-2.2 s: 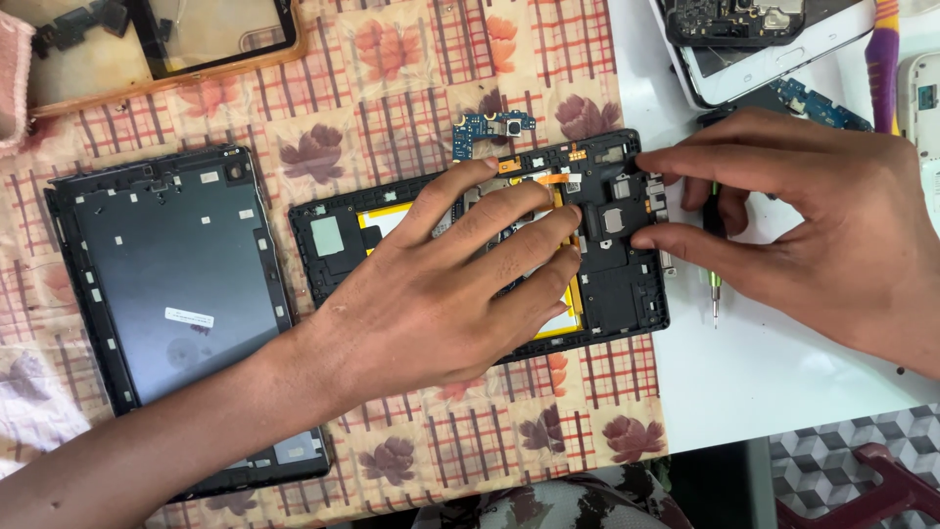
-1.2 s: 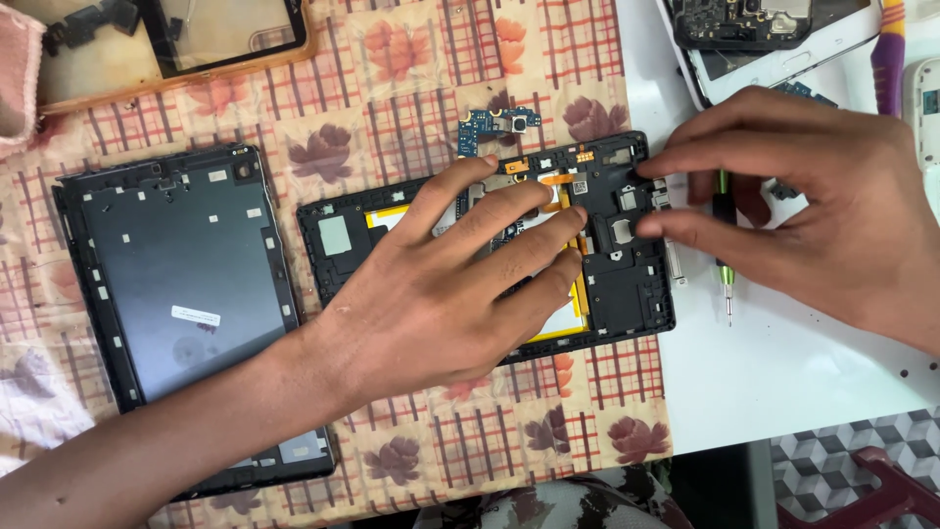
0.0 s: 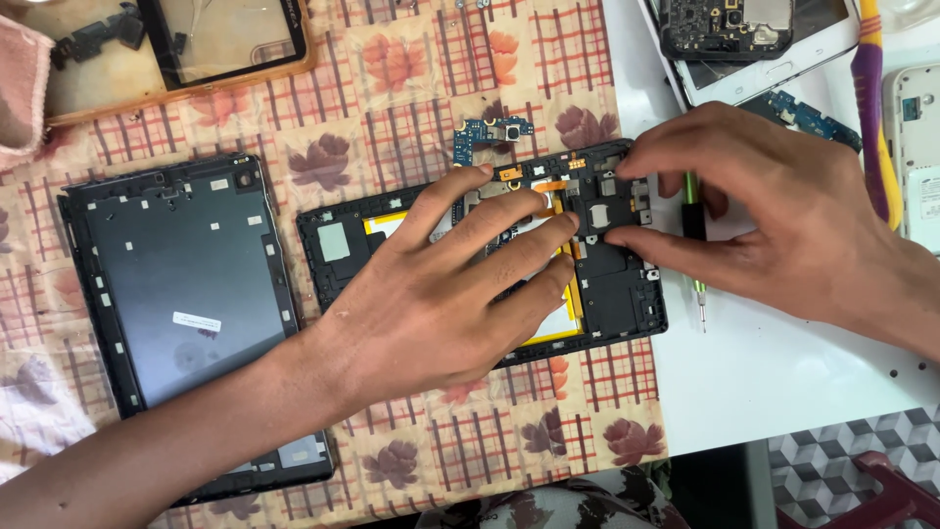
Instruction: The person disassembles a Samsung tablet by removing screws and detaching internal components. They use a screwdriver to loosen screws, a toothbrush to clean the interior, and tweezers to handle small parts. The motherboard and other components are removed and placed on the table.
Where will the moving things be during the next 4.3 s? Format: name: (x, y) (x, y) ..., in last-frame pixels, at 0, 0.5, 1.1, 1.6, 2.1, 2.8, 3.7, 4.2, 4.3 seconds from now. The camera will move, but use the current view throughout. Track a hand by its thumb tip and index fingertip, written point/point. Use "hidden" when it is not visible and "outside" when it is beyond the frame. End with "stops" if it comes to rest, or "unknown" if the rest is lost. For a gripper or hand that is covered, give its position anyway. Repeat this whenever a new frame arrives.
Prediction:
small black cover plate with metal bracket arm: (614, 210) (607, 207) (605, 197) (602, 187) (606, 181) (615, 165) (646, 169) (607, 184) (606, 177)
blue motherboard with camera: (476, 147) (476, 147) (476, 147) (476, 147) (468, 137) (467, 133) (466, 129) stops
left hand: (533, 296)/(551, 274) (530, 300)/(552, 269) (518, 306)/(554, 268) (523, 299)/(550, 268) (559, 305)/(569, 195) (543, 296)/(563, 182) (548, 289)/(563, 195) (547, 289)/(545, 194) (546, 288)/(545, 194)
right hand: (632, 246)/(635, 176) (639, 240)/(631, 204) (641, 232)/(635, 201) (646, 207)/(625, 190) (636, 212)/(630, 177) (654, 181)/(660, 127) (651, 215)/(654, 126) (632, 235)/(631, 190) (632, 234)/(631, 185)

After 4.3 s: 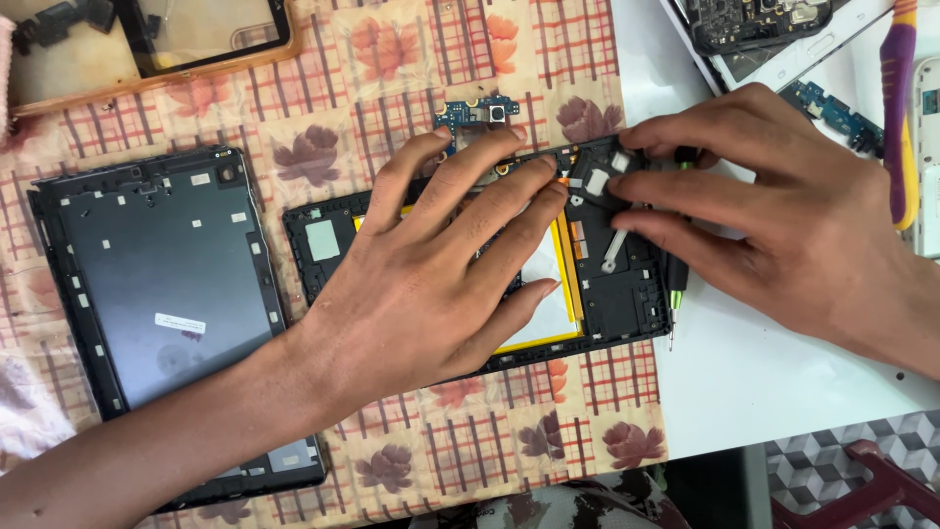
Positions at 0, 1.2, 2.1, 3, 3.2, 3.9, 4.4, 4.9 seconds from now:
small black cover plate with metal bracket arm: (607, 181) (682, 190) (664, 197) (634, 214) (637, 206) (602, 219) (611, 219) (610, 218)
left hand: (543, 295)/(543, 199) (543, 294)/(546, 193) (541, 293)/(540, 199) (560, 339)/(585, 262) (567, 371)/(592, 273) (564, 342)/(571, 272) (555, 337)/(578, 249) (550, 331)/(576, 244)
right hand: (633, 240)/(633, 189) (715, 195)/(699, 202) (686, 232)/(679, 222) (669, 266)/(657, 234) (713, 257)/(663, 222) (686, 298)/(630, 253) (650, 269)/(632, 217) (642, 248)/(640, 209)

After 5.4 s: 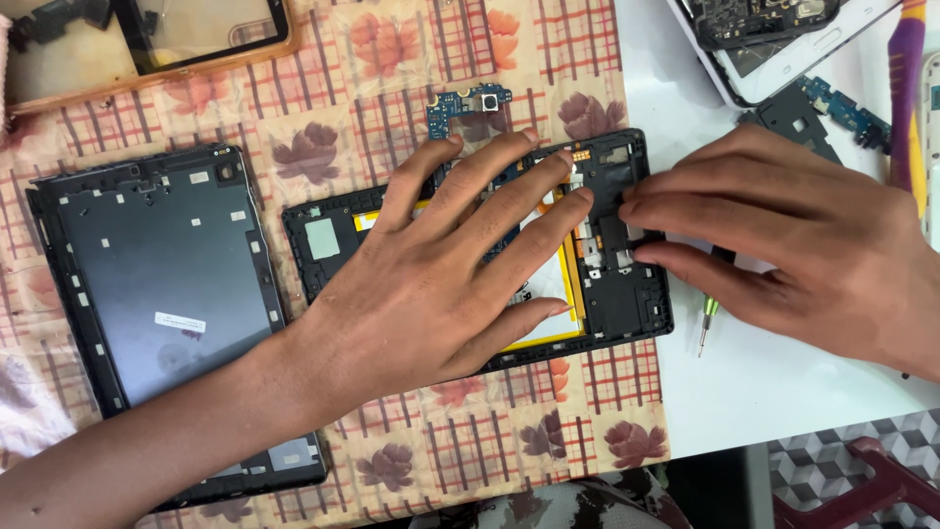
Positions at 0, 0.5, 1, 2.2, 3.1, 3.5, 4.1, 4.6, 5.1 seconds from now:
left hand: (552, 319)/(573, 206) (549, 315)/(583, 228) (546, 294)/(565, 197) (543, 304)/(569, 227) (547, 278)/(528, 175) stops
right hand: (653, 268)/(638, 217) (653, 266)/(639, 233) (656, 262)/(638, 233) (628, 274)/(622, 235) (632, 269)/(635, 221) (629, 277)/(629, 234) (631, 284)/(629, 246) stops

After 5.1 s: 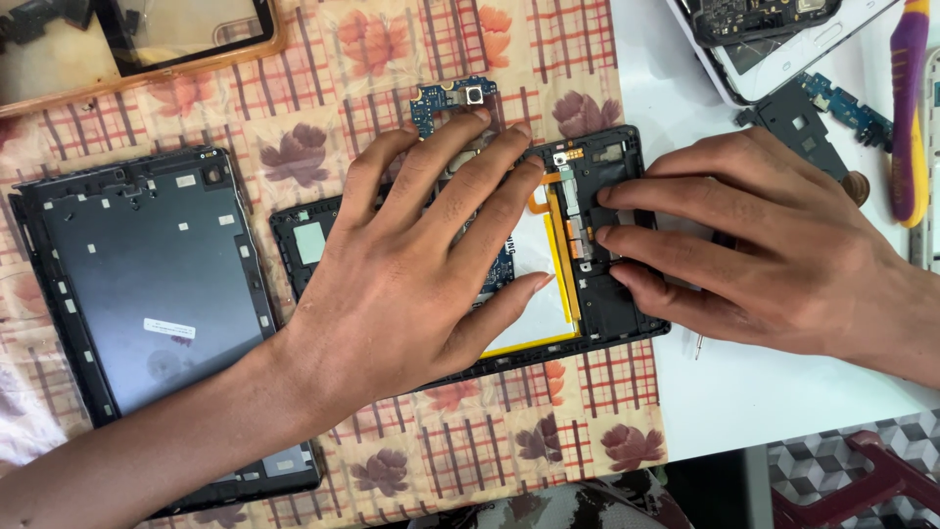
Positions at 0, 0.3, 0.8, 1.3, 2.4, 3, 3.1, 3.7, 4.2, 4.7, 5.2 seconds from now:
small black cover plate with metal bracket arm: (590, 217) (593, 215) (590, 216) (590, 218) (595, 215) (619, 232) (643, 242) (624, 246) (625, 237) (628, 230) (607, 202)
left hand: (541, 282)/(521, 176) (541, 282)/(521, 176) (537, 282)/(522, 180) (537, 280)/(526, 173) (541, 281)/(551, 208) (539, 281)/(550, 180) (539, 280)/(550, 178) (536, 286)/(555, 196) (557, 322)/(583, 252) (542, 318)/(571, 253) (542, 316)/(576, 254)
right hand: (624, 285)/(620, 244) (628, 282)/(622, 244) (625, 284)/(621, 242) (626, 285)/(619, 244) (635, 282)/(624, 240) (640, 288)/(642, 194) (658, 279)/(666, 200) (658, 297)/(656, 279) (653, 290)/(646, 262) (670, 266)/(654, 189) (636, 246)/(658, 203)

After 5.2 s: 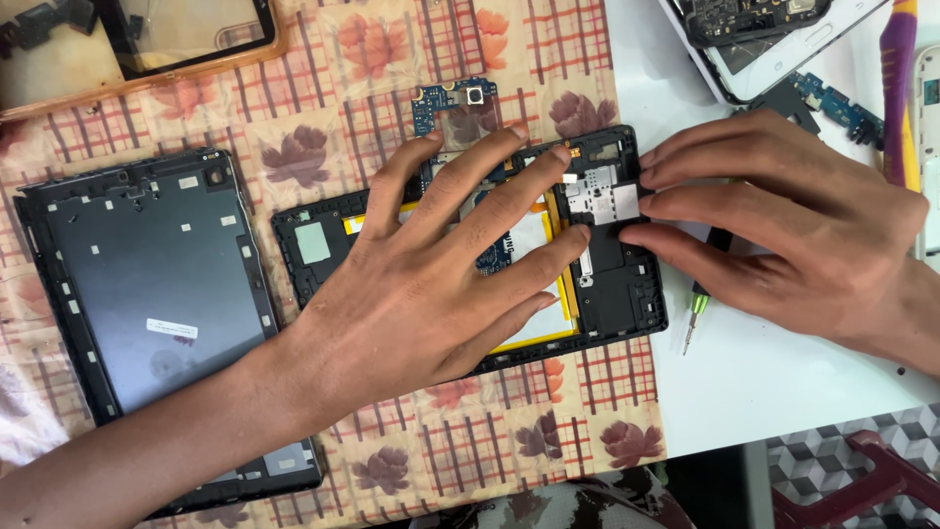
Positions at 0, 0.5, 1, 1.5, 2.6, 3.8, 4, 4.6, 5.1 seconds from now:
left hand: (541, 313)/(573, 252) (538, 313)/(570, 250) (542, 315)/(577, 250) (549, 317)/(586, 249) (550, 313)/(575, 230) (543, 317)/(562, 211) (545, 305)/(544, 184) (539, 307)/(554, 197) (542, 302)/(552, 200)
right hand: (633, 243)/(653, 201) (636, 246)/(643, 214) (623, 263)/(624, 230) (629, 247)/(643, 158) (668, 207)/(655, 153) (648, 253)/(641, 212) (649, 242)/(644, 212) (641, 253)/(634, 205) (677, 210)/(638, 157)

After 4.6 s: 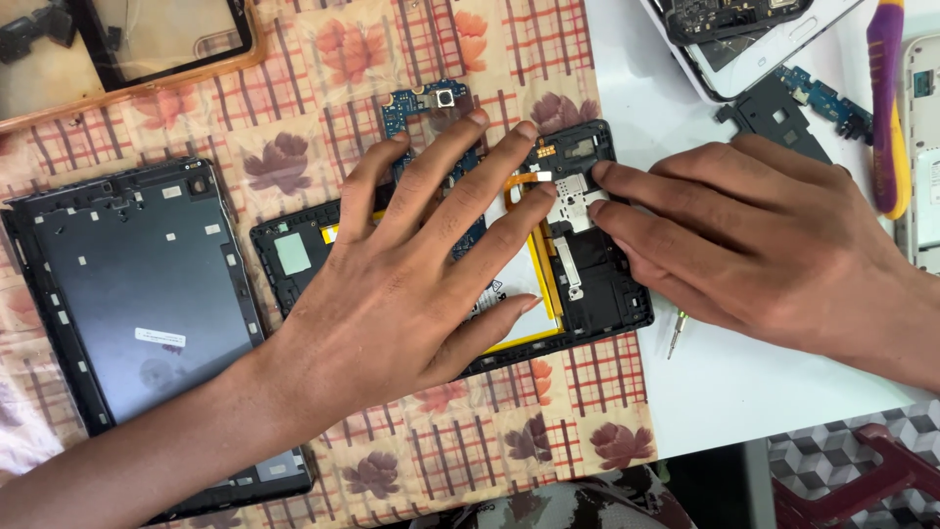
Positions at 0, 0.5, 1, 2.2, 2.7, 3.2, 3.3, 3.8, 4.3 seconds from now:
small black cover plate with metal bracket arm: (574, 204) (579, 204) (578, 205) (670, 196) (644, 221) (673, 188) (702, 182) (656, 238) (638, 280)
left hand: (523, 312)/(533, 202) (526, 307)/(532, 204) (525, 314)/(563, 226) (526, 306)/(542, 180) (526, 307)/(531, 188) stops
right hand: (624, 255)/(614, 208) (659, 211)/(617, 159) (640, 218)/(620, 194) (667, 222)/(664, 179) (659, 260)/(637, 243) (689, 214)/(704, 166) (707, 210)/(724, 149) (693, 238)/(658, 204) (647, 270)/(626, 238)

